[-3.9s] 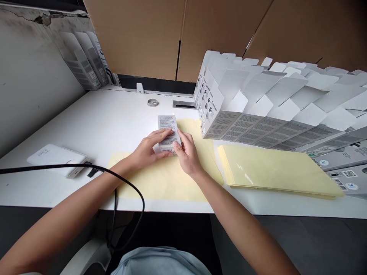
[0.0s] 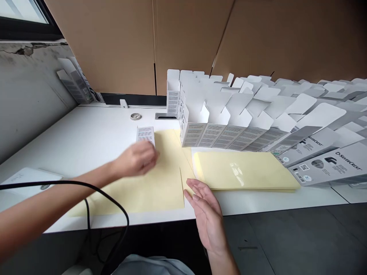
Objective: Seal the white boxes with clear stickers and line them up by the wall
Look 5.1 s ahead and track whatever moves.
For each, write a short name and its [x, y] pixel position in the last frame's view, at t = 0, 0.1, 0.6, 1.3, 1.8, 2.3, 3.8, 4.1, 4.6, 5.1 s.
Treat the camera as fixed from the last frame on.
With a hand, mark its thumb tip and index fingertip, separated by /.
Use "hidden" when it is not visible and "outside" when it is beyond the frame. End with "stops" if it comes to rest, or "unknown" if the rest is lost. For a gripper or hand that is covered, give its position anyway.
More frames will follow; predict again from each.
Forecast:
yellow sticker sheet: [135, 189] [135, 189] [125, 190] [122, 191] [121, 190] [121, 187] [131, 189] stops
left hand: [158, 162]/[158, 163] [154, 198]/[163, 194] [154, 209]/[162, 182] [165, 206]/[171, 196] [162, 203]/[165, 207] [158, 193]/[161, 199] [145, 162]/[151, 147] stops
right hand: [195, 192]/[192, 182] [193, 189]/[191, 179] [170, 207]/[168, 211] [171, 197]/[169, 208] [163, 203]/[162, 215] [167, 202]/[166, 213] [154, 145]/[154, 151] [145, 153]/[149, 161] [144, 157]/[145, 161] [145, 157]/[145, 160]

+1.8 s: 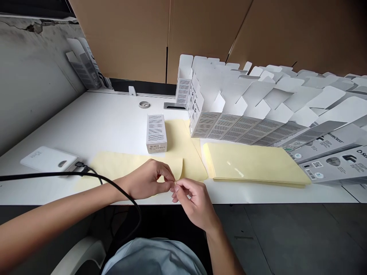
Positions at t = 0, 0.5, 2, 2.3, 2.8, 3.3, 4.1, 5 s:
yellow sticker sheet: [133, 173] [133, 170] [142, 173] stops
left hand: [174, 186]/[177, 190] [170, 177]/[173, 183] [156, 148]/[162, 134] stops
right hand: [175, 186]/[174, 197] [179, 186]/[177, 196] [168, 131]/[166, 137] [158, 138]/[161, 146] [156, 142]/[156, 147] [157, 143]/[156, 146] [156, 141]/[160, 155] [157, 142]/[158, 138]

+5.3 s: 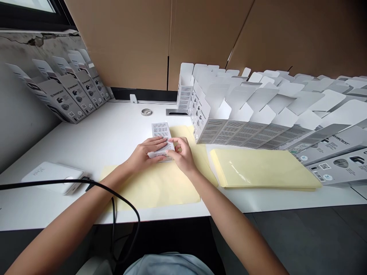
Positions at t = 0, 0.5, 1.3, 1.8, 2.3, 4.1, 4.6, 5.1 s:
white printed carton: [163, 140] [163, 140] [162, 141] [162, 140] [161, 142] [186, 91] stops
white printed carton: hidden hidden [35, 116] [35, 116] [35, 116] outside outside [79, 138]
left hand: [166, 160]/[169, 142] [167, 160]/[168, 138] [159, 149]/[168, 140] [157, 149]/[167, 140] [158, 135]/[154, 136] outside unknown
right hand: [168, 150]/[169, 143] [165, 146]/[167, 142] [167, 148]/[166, 143] [164, 150]/[166, 142] [171, 143]/[167, 152] [182, 162]/[184, 155] [190, 171]/[188, 165] [172, 171]/[172, 160]

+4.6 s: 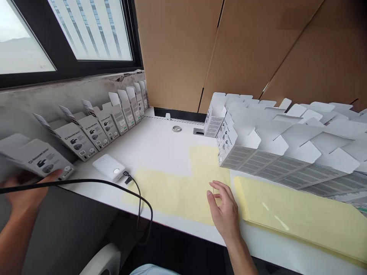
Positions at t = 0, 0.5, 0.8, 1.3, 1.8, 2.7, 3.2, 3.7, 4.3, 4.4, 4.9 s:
white printed carton: [93, 148] [137, 144] [191, 149] [197, 154] [192, 154] [192, 154] [193, 150] [184, 147] [184, 150] [185, 153] [184, 155]
yellow sticker sheet: [171, 197] [171, 197] [171, 197] [171, 197] [171, 197] [169, 194] [194, 205] [205, 199] [206, 175] [208, 176] [206, 163]
right hand: [210, 190]/[208, 185] [194, 185]/[194, 175] [193, 172]/[200, 157] [194, 168]/[206, 157] [198, 178]/[207, 163] [211, 199]/[208, 194] [238, 176]/[223, 169] [204, 253]/[199, 208] [195, 217]/[199, 187] [208, 219]/[211, 190] [278, 235]/[264, 215]

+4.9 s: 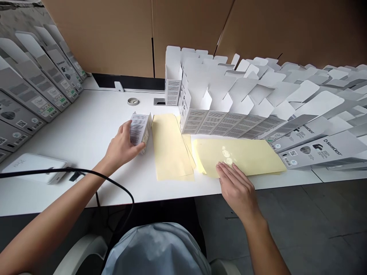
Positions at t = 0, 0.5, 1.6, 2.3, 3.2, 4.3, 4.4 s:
yellow sticker sheet: [238, 157] [203, 172] [133, 172] [124, 179] [128, 176] [121, 170] [121, 170]
left hand: [143, 142]/[132, 121] [148, 161]/[142, 152] [97, 164]/[92, 155] [171, 168]/[175, 162] [176, 161]/[174, 168] [147, 155]/[150, 156] [145, 157]/[147, 160]
right hand: [222, 175]/[213, 166] [176, 190]/[168, 183] [181, 163]/[181, 167] [175, 163]/[170, 165] [176, 163]/[174, 170] [161, 145]/[159, 154] [155, 149]/[156, 155]

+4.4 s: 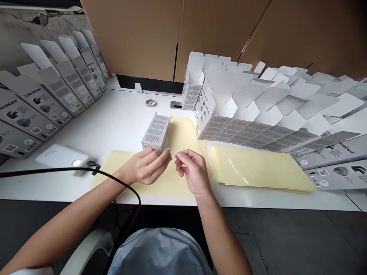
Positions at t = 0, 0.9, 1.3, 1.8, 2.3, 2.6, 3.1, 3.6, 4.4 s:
white printed carton: [157, 133] [169, 131] stops
left hand: [166, 160]/[168, 163] [170, 147]/[172, 135] stops
right hand: [178, 153]/[177, 159] [176, 140]/[179, 145] [173, 140]/[174, 145] [173, 141]/[174, 146] [172, 140]/[173, 146] [172, 139]/[174, 147] [171, 141]/[170, 136] [172, 140]/[172, 138] [168, 138]/[174, 131]

